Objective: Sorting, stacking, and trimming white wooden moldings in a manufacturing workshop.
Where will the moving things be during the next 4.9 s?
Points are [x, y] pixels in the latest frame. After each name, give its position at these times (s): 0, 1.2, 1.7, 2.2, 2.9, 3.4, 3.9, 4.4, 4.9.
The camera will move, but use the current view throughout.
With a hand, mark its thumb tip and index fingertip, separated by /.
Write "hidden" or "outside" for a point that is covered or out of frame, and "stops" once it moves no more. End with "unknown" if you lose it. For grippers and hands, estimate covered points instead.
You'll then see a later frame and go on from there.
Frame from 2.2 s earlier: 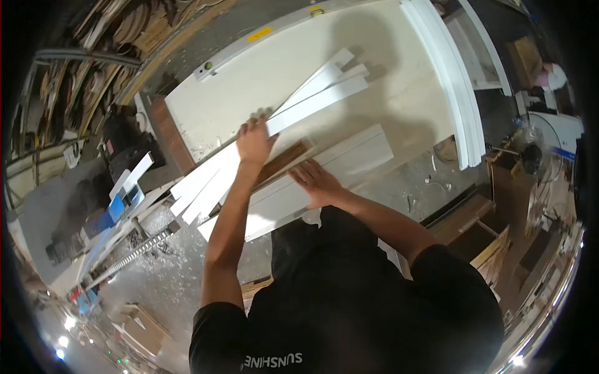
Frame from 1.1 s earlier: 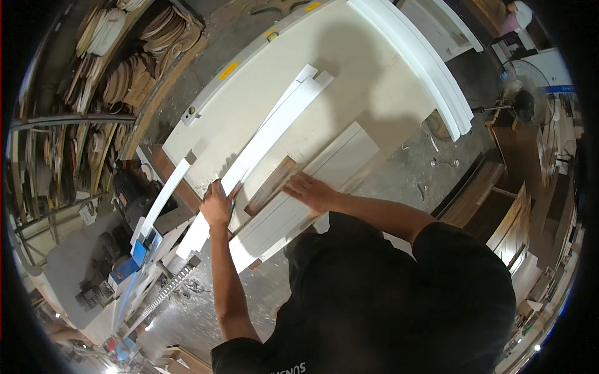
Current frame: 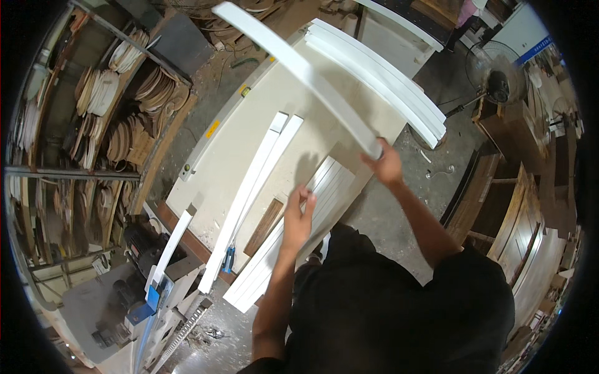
white molding strip: [304, 71] [357, 100] [357, 100] hidden hidden hidden hidden hidden hidden
bundle of white moldings: [284, 238] [284, 238] [272, 254] [288, 278] [320, 369] outside [315, 371] [326, 362] [337, 361]
left hand: [313, 198]/[305, 187] [299, 259]/[290, 253] [314, 273]/[306, 270] [308, 260]/[303, 247] [313, 356]/[305, 345] [320, 373]/[315, 366] [325, 367]/[322, 360] [335, 357]/[331, 351] [329, 359]/[332, 360]
right hand: [362, 154]/[372, 142] [305, 232]/[285, 205] [297, 249]/[265, 239] [323, 260]/[284, 251] [326, 357]/[311, 350] [300, 347]/[293, 338] [274, 355]/[273, 345] [287, 347]/[286, 339] [306, 337]/[306, 333]

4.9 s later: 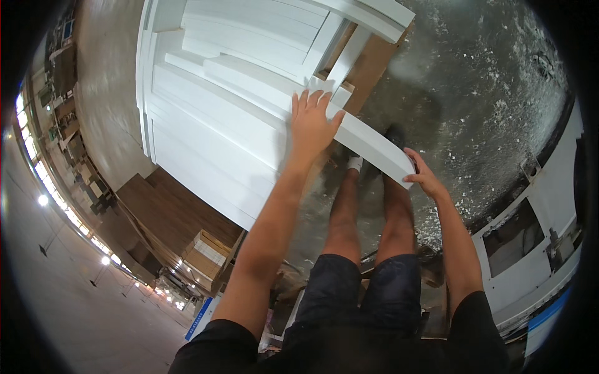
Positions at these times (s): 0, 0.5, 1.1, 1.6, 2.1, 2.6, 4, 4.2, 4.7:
bundle of white moldings: [314, 110] [275, 94] [264, 91] [248, 93] [252, 93] [261, 92] [259, 100] [253, 101] [249, 98]
left hand: [341, 110]/[328, 91] [291, 83]/[282, 79] [275, 110]/[267, 99] [280, 137]/[275, 127] [285, 102]/[271, 89] [279, 98]/[271, 81] [263, 101]/[258, 87] [239, 84]/[237, 76] [257, 92]/[247, 79]
right hand: [405, 181]/[405, 150] [355, 140]/[363, 118] [362, 99]/[344, 114] [320, 138]/[328, 108] [336, 130]/[336, 114] [325, 144]/[329, 121] [324, 138]/[328, 133] [316, 138]/[325, 131] [315, 141]/[331, 135]

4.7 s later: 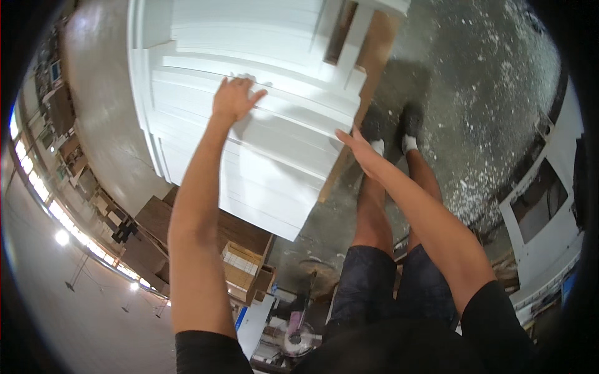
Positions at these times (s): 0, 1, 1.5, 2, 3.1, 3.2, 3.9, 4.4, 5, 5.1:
bundle of white moldings: [257, 99] [237, 110] hidden hidden hidden hidden hidden hidden hidden hidden
small bunch of white moldings: hidden hidden [451, 318] [451, 318] [441, 317] [440, 317] [431, 333] [420, 322] [420, 319] [423, 318]
left hand: [265, 92]/[251, 81] [320, 190]/[316, 181] [411, 201]/[406, 188] [416, 301]/[419, 293] [463, 311]/[475, 297] [463, 311]/[475, 296] [447, 320]/[458, 321] [444, 310]/[454, 314] [492, 294]/[500, 281] [486, 296]/[492, 286]
right hand: [336, 132]/[349, 124] [526, 273]/[521, 271] [392, 283]/[391, 276] [346, 277]/[344, 269] [347, 282]/[342, 274] [347, 281]/[343, 273] [416, 333]/[421, 338] [413, 320]/[421, 322] [391, 323]/[384, 325] [393, 321]/[386, 324]

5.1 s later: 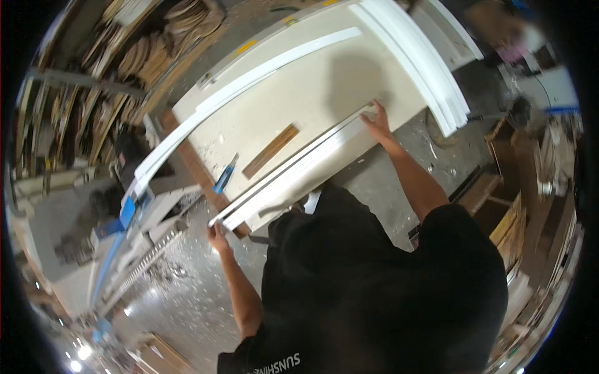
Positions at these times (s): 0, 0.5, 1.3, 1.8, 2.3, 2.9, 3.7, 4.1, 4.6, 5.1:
pair of white molding strips: [264, 71] [264, 71] [266, 79] [240, 96] [238, 115] [252, 123] stops
white molding strip: hidden [131, 190] [131, 190] [131, 190] [131, 190] [159, 158] [293, 146] [332, 79] [422, 53] [423, 56]
left hand: [215, 221]/[212, 218] [214, 218]/[215, 214] [250, 98]/[233, 83] [197, 131]/[192, 116] [203, 156]/[193, 148] [166, 163]/[155, 153] [278, 149]/[294, 135] [280, 158]/[277, 137] [258, 189]/[245, 172] [264, 185]/[255, 171]
right hand: [360, 117]/[377, 98] [366, 113]/[377, 104] [388, 187]/[394, 182] [392, 255]/[394, 256] [403, 192]/[405, 189] [392, 223]/[395, 222] [341, 168]/[350, 149] [382, 160]/[392, 148] [436, 119]/[448, 115] [443, 114]/[455, 111]

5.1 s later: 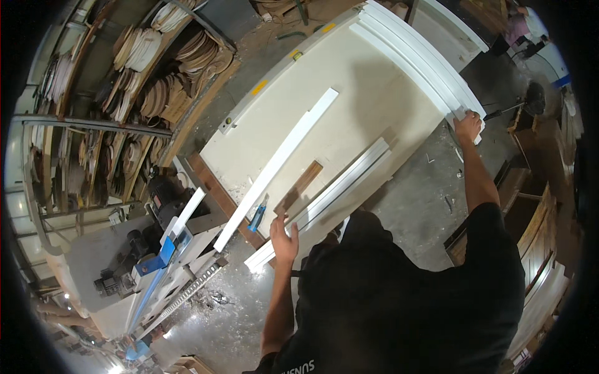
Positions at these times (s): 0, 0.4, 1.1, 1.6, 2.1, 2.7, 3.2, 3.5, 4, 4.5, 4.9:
small bunch of white moldings: [321, 203] [321, 203] [321, 203] [321, 203] [322, 213] [326, 212] [329, 204] [329, 204] [333, 200] [320, 212] [316, 215]
pair of white molding strips: [274, 164] [275, 166] [295, 184] [299, 195] [311, 206] [316, 200] [320, 193] [320, 194] [323, 188] [315, 206] [312, 209]
left hand: [294, 224]/[283, 212] [268, 187]/[254, 176] [292, 209]/[274, 205] [300, 202]/[286, 205] [271, 243]/[253, 243] [246, 261]/[246, 256] [246, 261]/[247, 255] [248, 260]/[249, 255] [257, 255]/[243, 253] [280, 258]/[261, 240] [289, 250]/[265, 235]
right hand: [457, 119]/[469, 113] [425, 176]/[432, 167] [349, 211]/[344, 185] [336, 206]/[311, 186] [367, 171]/[361, 142] [379, 135]/[387, 120] [390, 123]/[388, 116] [388, 116]/[385, 113] [376, 128]/[378, 116] [342, 197]/[324, 183] [341, 207]/[324, 187]

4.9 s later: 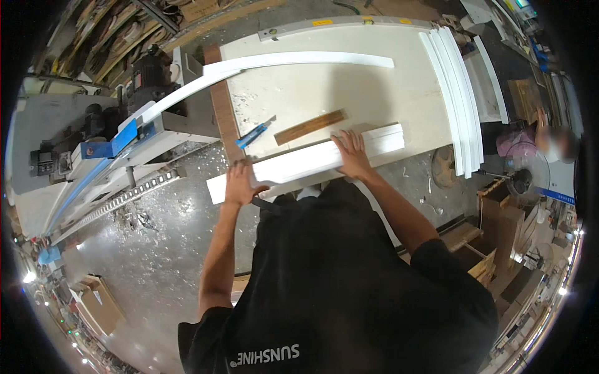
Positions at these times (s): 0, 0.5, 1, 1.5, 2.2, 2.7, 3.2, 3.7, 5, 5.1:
white molding strip: [295, 58] [295, 58] [316, 59] [370, 129] [405, 130] [347, 133] [319, 144] [310, 144] [312, 150] [312, 150]
left hand: [266, 186]/[248, 159] [288, 91]/[278, 71] [291, 87]/[294, 71] [272, 164]/[270, 149] [271, 172]/[270, 160] [266, 162]/[261, 155] [272, 158]/[266, 153] [223, 170]/[207, 173] [180, 127]/[187, 127] [179, 122]/[187, 123]
right hand: [338, 166]/[335, 138] [371, 194]/[384, 178] [380, 212]/[396, 204] [435, 131]/[452, 131] [436, 122]/[449, 117] [412, 115]/[416, 110] [390, 122]/[402, 114] [391, 123]/[400, 116] [388, 189]/[396, 183] [387, 191]/[395, 185]

